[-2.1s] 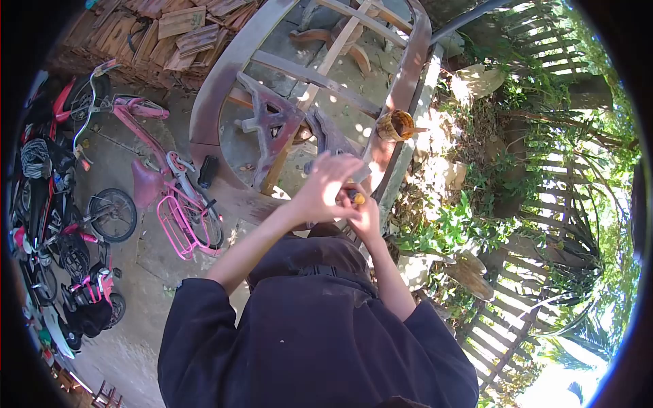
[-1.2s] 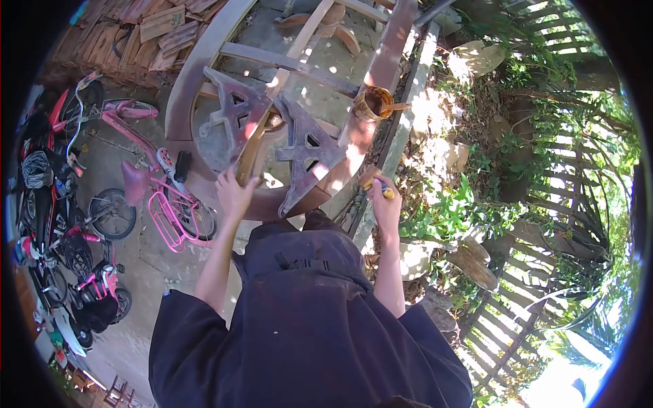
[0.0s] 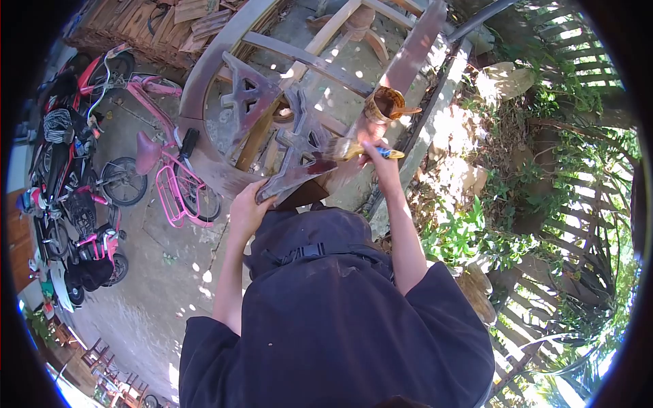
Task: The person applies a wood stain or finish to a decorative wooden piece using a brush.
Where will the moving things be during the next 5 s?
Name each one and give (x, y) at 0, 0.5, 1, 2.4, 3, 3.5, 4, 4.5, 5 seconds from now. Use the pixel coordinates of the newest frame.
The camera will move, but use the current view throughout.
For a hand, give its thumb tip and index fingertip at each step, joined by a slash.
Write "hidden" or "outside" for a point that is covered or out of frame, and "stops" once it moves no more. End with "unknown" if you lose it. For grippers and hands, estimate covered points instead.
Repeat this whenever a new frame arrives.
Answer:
yellow-handled paintbrush: (359, 150) (357, 149) (373, 147) (334, 110) (344, 135) (328, 103) (323, 85) (337, 121) (318, 79)
carved triangular wooden bracket: (304, 146) (308, 146) (315, 147) (300, 147) (290, 142) (290, 145) (295, 145) (298, 146) (288, 137)
left hand: (275, 197)/(265, 179) (275, 190)/(265, 183) (283, 183)/(273, 178) (269, 188)/(259, 192) (263, 189)/(258, 192) (264, 189)/(258, 193) (267, 189)/(259, 192) (268, 189)/(260, 191) (271, 183)/(260, 179)
right hand: (368, 143)/(367, 146) (362, 141)/(361, 147) (368, 141)/(371, 144) (332, 102)/(333, 108) (343, 127)/(344, 136) (327, 96)/(329, 104) (323, 77)/(323, 84) (340, 112)/(340, 120) (316, 71)/(322, 78)

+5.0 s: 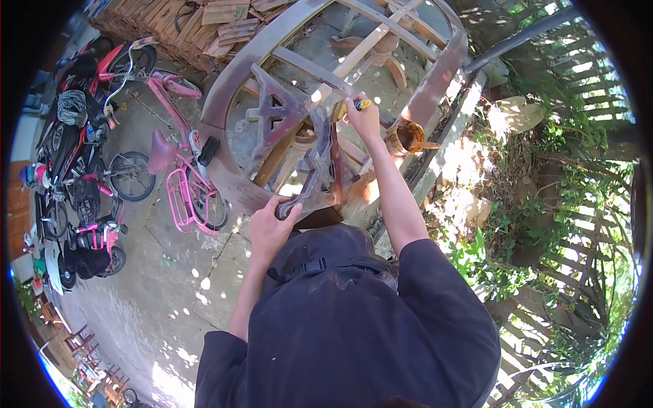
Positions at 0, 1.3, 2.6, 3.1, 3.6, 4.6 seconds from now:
yellow-handled paintbrush: (348, 107) (343, 109) (346, 126) (348, 125) (350, 125) (347, 132)
right hand: (347, 99)/(352, 106) (344, 98)/(345, 104) (343, 119)/(348, 125) (349, 118)/(351, 124) stops

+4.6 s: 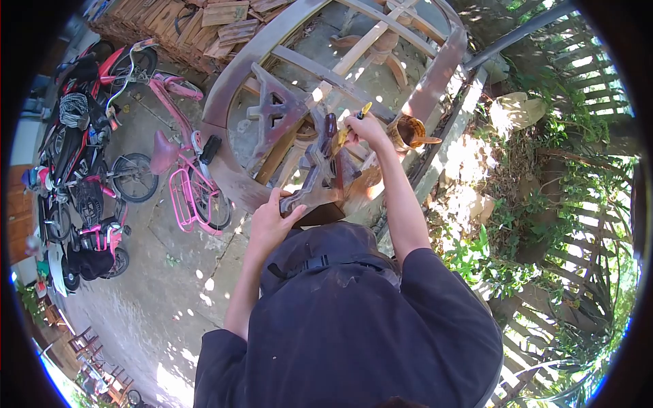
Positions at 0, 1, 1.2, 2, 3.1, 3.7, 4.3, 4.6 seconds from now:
yellow-handled paintbrush: (347, 128) (343, 144) (358, 148) (380, 169) (359, 167) (364, 160) (365, 160) (362, 148)
carved triangular wooden bracket: (322, 162) (322, 168) (326, 171) (335, 172) (331, 167) (336, 172) stops
right hand: (350, 115)/(351, 121) (338, 137)/(341, 142) (363, 136)/(361, 144) (384, 156)/(379, 166) (356, 163)/(355, 162) (359, 157)/(356, 155) (366, 151)/(360, 150) (375, 119)/(360, 141)

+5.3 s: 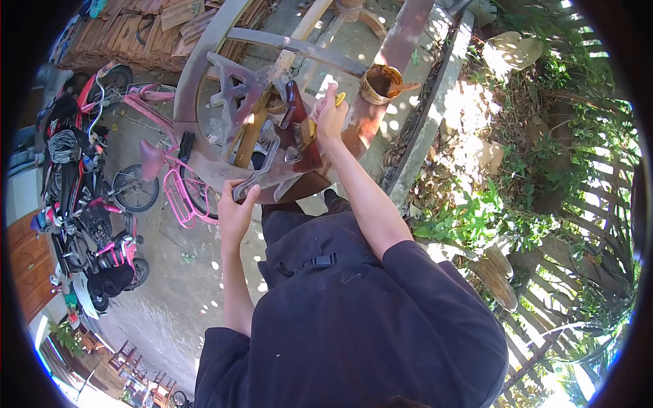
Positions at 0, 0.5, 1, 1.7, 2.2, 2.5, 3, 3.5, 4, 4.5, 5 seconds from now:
yellow-handled paintbrush: (320, 118) (314, 123) (299, 112) (301, 125) (288, 154) (301, 143) (298, 170) (301, 171) (311, 173) (316, 148) (309, 149)
carved triangular wooden bracket: (291, 142) (283, 144) (278, 146) (274, 149) (271, 154) (271, 157) (273, 152) (279, 147) (279, 148) (278, 154) (271, 156)
left hand: (257, 186)/(244, 183) (256, 190)/(243, 188) (256, 191)/(243, 189) (251, 196)/(239, 193) (239, 198)/(240, 195) (234, 201)/(237, 196) (238, 199)/(239, 197) (240, 198)/(241, 195) (240, 202)/(241, 198) (246, 202)/(245, 196) (248, 196)/(243, 191)
right hand: (336, 82)/(327, 105) (315, 91)/(313, 116) (311, 72)/(306, 99) (311, 88)/(308, 114) (285, 150)/(289, 149) (304, 134)/(310, 136) (299, 160)/(306, 161) (308, 159)/(313, 160) (314, 162)/(320, 165) (322, 143)/(327, 146) (311, 146)/(315, 145)

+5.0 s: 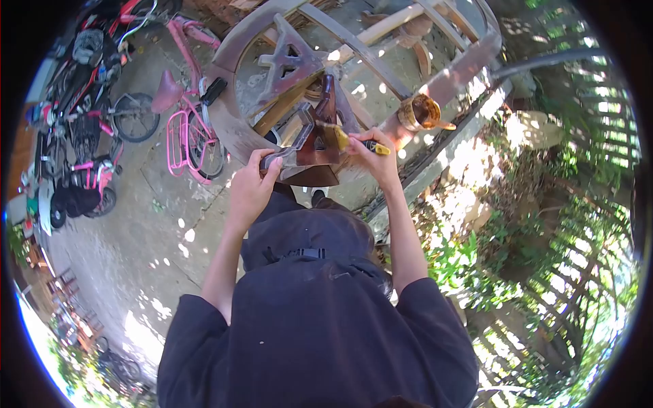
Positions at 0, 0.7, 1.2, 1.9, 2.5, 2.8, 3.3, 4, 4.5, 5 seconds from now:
yellow-handled paintbrush: (349, 141) (343, 141) (336, 142) (335, 146) (329, 147) (328, 146) (315, 154) (327, 127) (323, 112) (329, 109)
carved triangular wooden bracket: (315, 132) (307, 133) (304, 131) (306, 135) (304, 133) stops
left hand: (278, 159)/(270, 153) (267, 160)/(261, 156) (251, 161)/(251, 159) (243, 163)/(246, 163) (242, 163)/(245, 163) (243, 163)/(246, 163) (243, 164)/(248, 162) (259, 165)/(257, 161) (269, 164)/(264, 156) (273, 165)/(267, 157)
right hand: (353, 139)/(356, 140) (343, 139)/(348, 139) (336, 135)/(343, 139) (330, 138)/(336, 140) (319, 147)/(323, 142) (325, 148)/(330, 142) (314, 148)/(320, 150) (336, 103)/(342, 118) (319, 89)/(333, 101) (322, 90)/(334, 102)

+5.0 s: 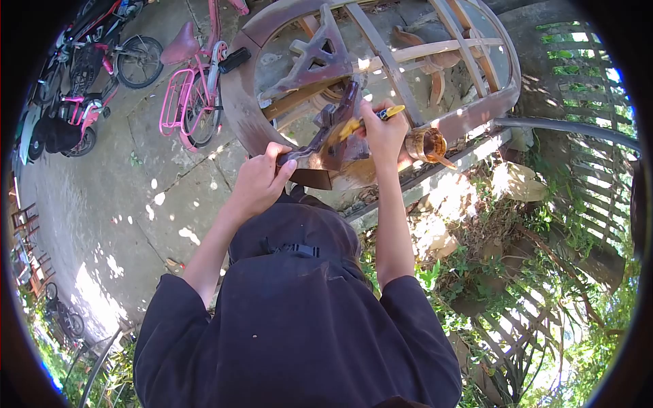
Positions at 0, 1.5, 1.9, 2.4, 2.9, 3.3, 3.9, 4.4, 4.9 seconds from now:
yellow-handled paintbrush: (360, 123) (357, 122) (355, 128) (356, 132) (355, 136) (358, 132) (360, 132) (360, 134) (362, 152)
carved triangular wooden bracket: (330, 135) (335, 134) (335, 135) (335, 134) (334, 136) (336, 135) (337, 135) (336, 138) (343, 137)
left hand: (291, 162)/(284, 152) (287, 163)/(289, 154) (286, 163)/(288, 155) (288, 162)/(290, 154) (289, 163)/(293, 156) (290, 163)/(293, 157) (295, 164)/(298, 158) stops
right hand: (360, 103)/(366, 118) (361, 93)/(371, 112) (358, 100)/(367, 121) (358, 106)/(370, 127) (362, 107)/(372, 127) (363, 104)/(375, 122) (366, 103)/(375, 122) (351, 119)/(369, 130) (359, 137)/(374, 146)

